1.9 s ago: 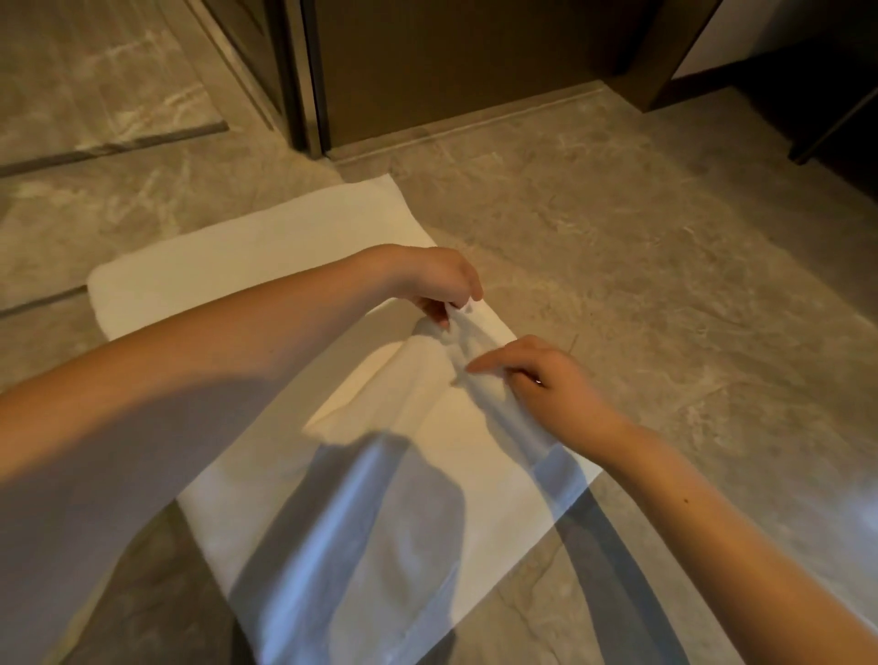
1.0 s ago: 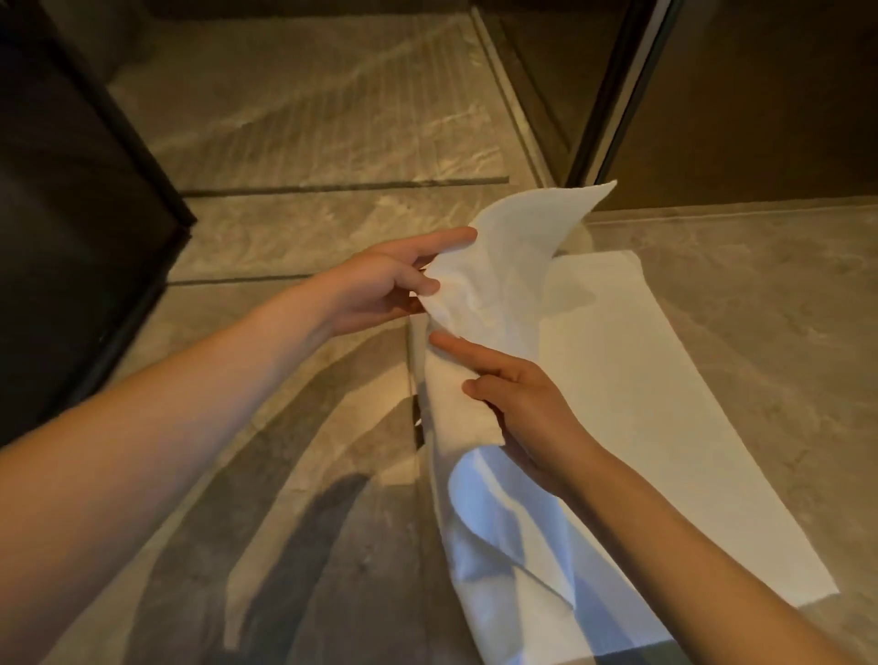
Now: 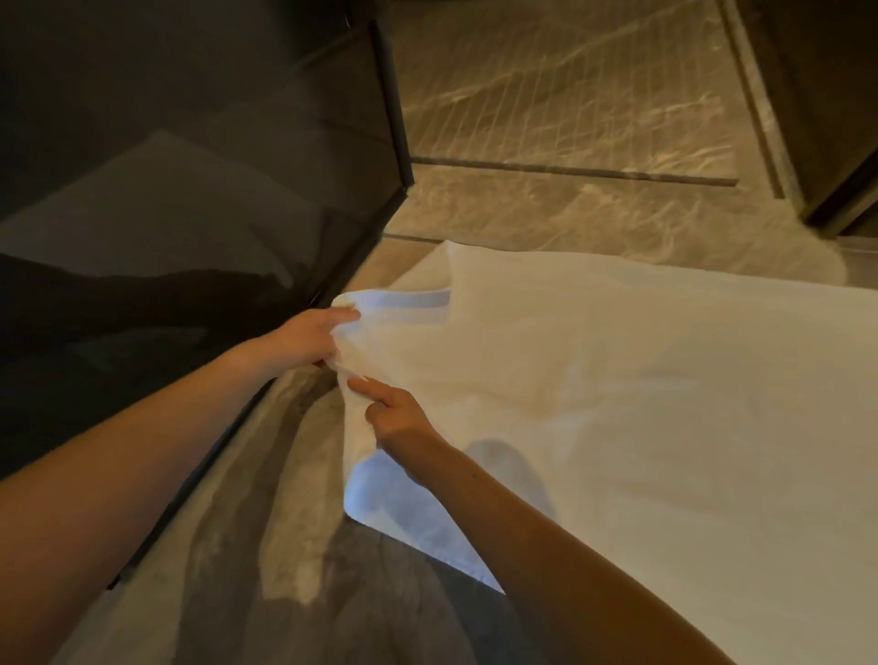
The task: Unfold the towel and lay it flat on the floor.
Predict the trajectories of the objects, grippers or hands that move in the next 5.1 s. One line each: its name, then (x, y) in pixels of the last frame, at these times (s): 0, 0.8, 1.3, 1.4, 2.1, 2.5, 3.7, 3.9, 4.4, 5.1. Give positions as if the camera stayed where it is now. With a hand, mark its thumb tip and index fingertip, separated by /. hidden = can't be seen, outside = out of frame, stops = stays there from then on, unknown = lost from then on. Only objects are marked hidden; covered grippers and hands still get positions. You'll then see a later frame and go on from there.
white towel: (583, 432) (591, 425) (593, 443) (591, 436) (574, 403) (593, 420) stops
left hand: (339, 340)/(360, 316) (513, 376)/(519, 335) (547, 402)/(554, 361) (538, 391)/(544, 350) (436, 301)/(441, 273) (432, 294)/(437, 266) (435, 283)/(430, 253) (452, 347)/(449, 310) (395, 351)/(392, 318) (370, 378)/(371, 333)
right hand: (378, 411)/(354, 382) (555, 357)/(562, 321) (613, 389)/(615, 351) (595, 373)/(596, 336) (546, 326)/(548, 295) (538, 317)/(540, 288) (566, 291)/(585, 262) (454, 314)/(459, 283) (568, 356)/(582, 322) (549, 348)/(569, 318)

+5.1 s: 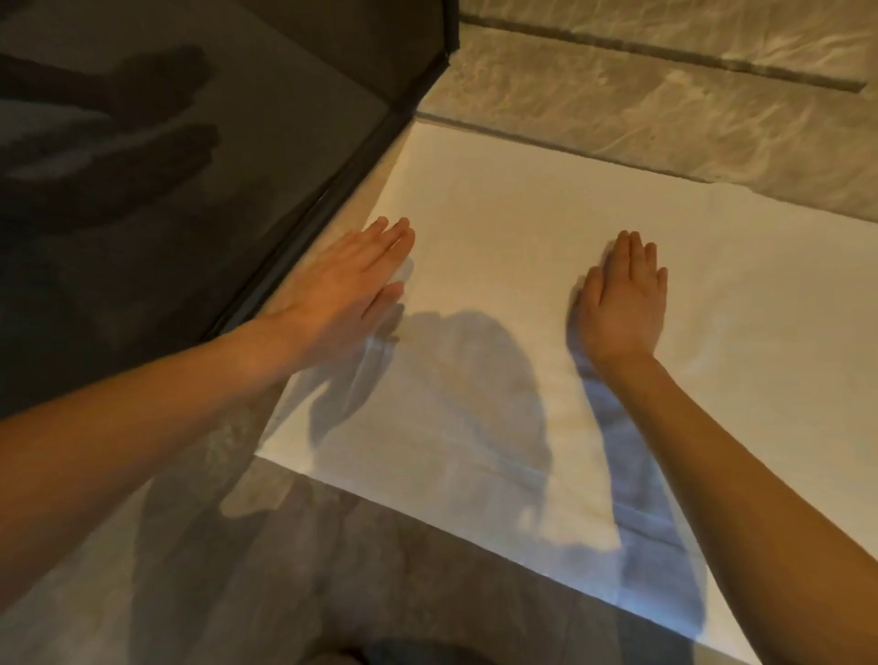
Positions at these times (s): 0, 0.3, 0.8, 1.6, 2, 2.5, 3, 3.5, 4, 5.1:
left hand: (397, 283)/(400, 230) (452, 325)/(455, 285) (383, 324)/(385, 278) (381, 385)/(381, 330) (400, 399)/(400, 343) (390, 424)/(388, 362) (463, 376)/(466, 326) (670, 257)/(699, 209) (632, 223)/(639, 185) (656, 254)/(663, 208)
right hand: (601, 270)/(629, 238) (452, 280)/(471, 245) (582, 339)/(616, 300) (519, 405)/(546, 360) (567, 423)/(601, 380) (506, 446)/(531, 395) (596, 431)/(620, 381) (725, 287)/(747, 242) (673, 202)/(683, 168) (769, 234)/(792, 210)

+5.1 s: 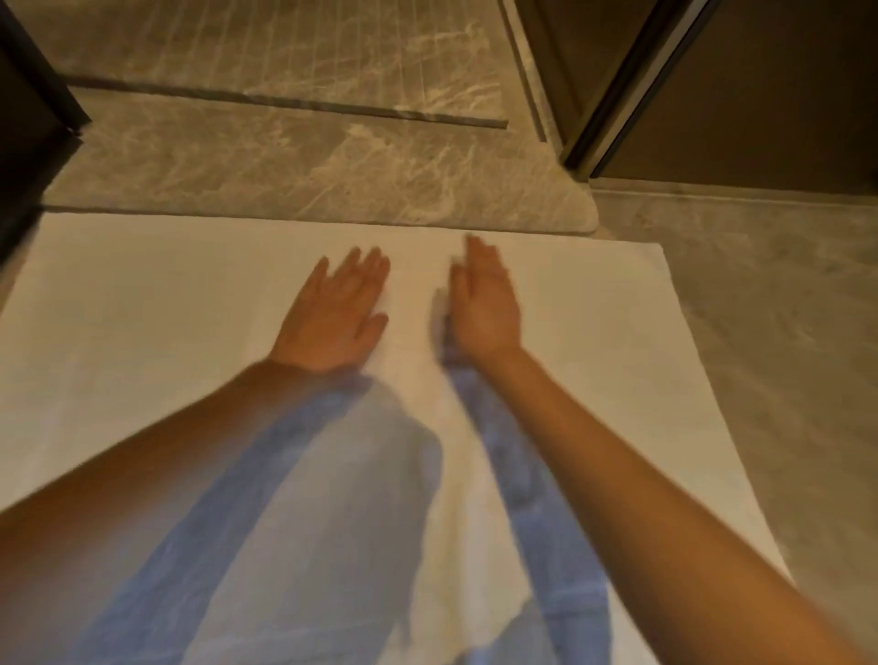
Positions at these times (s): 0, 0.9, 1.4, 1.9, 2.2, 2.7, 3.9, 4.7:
left hand: (377, 311)/(374, 260) (363, 363)/(365, 314) (352, 461)/(361, 404) (359, 462)/(361, 399) (403, 548)/(405, 470) (393, 584)/(399, 502) (543, 567)/(555, 492) (514, 474)/(523, 407)
right hand: (463, 267)/(476, 240) (582, 344)/(599, 309) (358, 441)/(361, 390) (562, 439)/(574, 392) (506, 473)/(518, 421) (466, 557)/(486, 490) (693, 555)/(716, 508) (651, 466)/(674, 427)

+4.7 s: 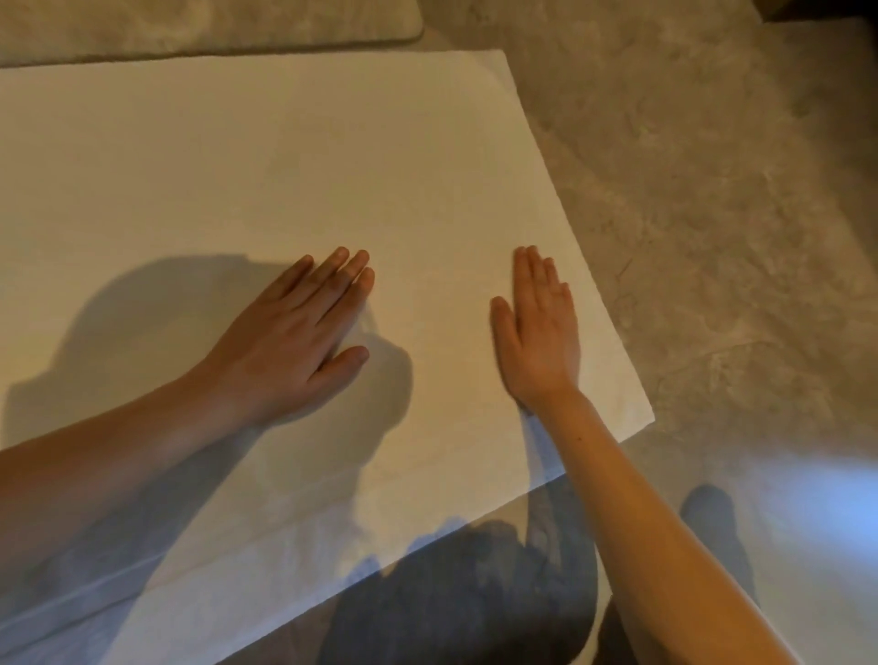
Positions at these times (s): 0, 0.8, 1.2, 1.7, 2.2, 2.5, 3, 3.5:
left hand: (364, 342)/(363, 269) (346, 271)/(348, 206) (346, 272)/(348, 207) (344, 271)/(345, 206) (352, 277)/(354, 206) (338, 197)/(330, 130) (335, 204)/(328, 138) (218, 346)/(198, 280)
right hand: (503, 298)/(525, 254) (474, 242)/(485, 196) (524, 231)/(547, 190) (465, 208)/(475, 162) (501, 211)/(515, 169) (413, 174)/(425, 125) (471, 175)/(484, 134) (233, 296)/(238, 233)

